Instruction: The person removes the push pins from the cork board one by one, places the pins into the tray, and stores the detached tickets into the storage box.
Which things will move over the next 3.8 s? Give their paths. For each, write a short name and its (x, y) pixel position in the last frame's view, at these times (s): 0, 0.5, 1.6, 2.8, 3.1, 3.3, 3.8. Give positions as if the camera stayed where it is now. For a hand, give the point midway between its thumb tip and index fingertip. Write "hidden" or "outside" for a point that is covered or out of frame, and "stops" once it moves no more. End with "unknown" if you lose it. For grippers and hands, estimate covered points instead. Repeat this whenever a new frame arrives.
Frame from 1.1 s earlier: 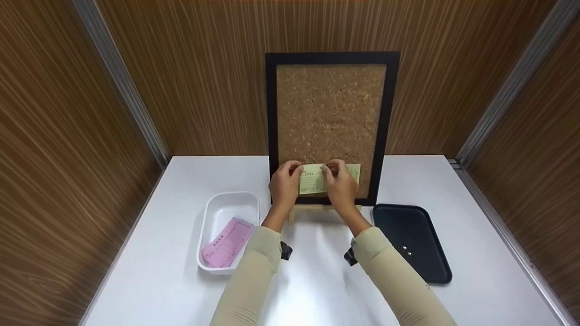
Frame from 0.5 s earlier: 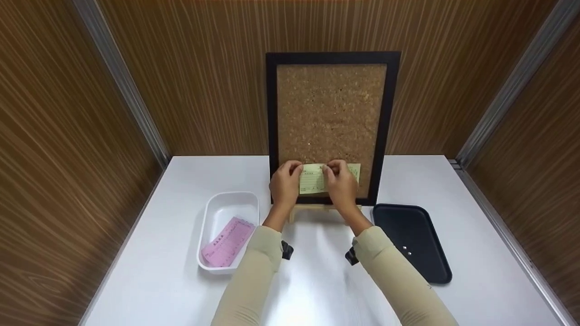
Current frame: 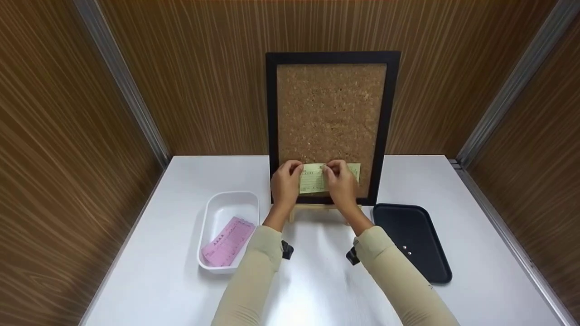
yellow paper ticket: (327, 178) (327, 178) (330, 184) (257, 196) (242, 200) (233, 210) (231, 232)
small metal push pin: (323, 168) (323, 168) (348, 182) (391, 217) (393, 219) (394, 220) (396, 225)
left hand: (307, 163) (307, 163) (310, 173) (237, 197) (217, 205) (210, 213) (211, 227)
right hand: (332, 164) (331, 165) (353, 180) (396, 217) (399, 220) (400, 220) (402, 224)

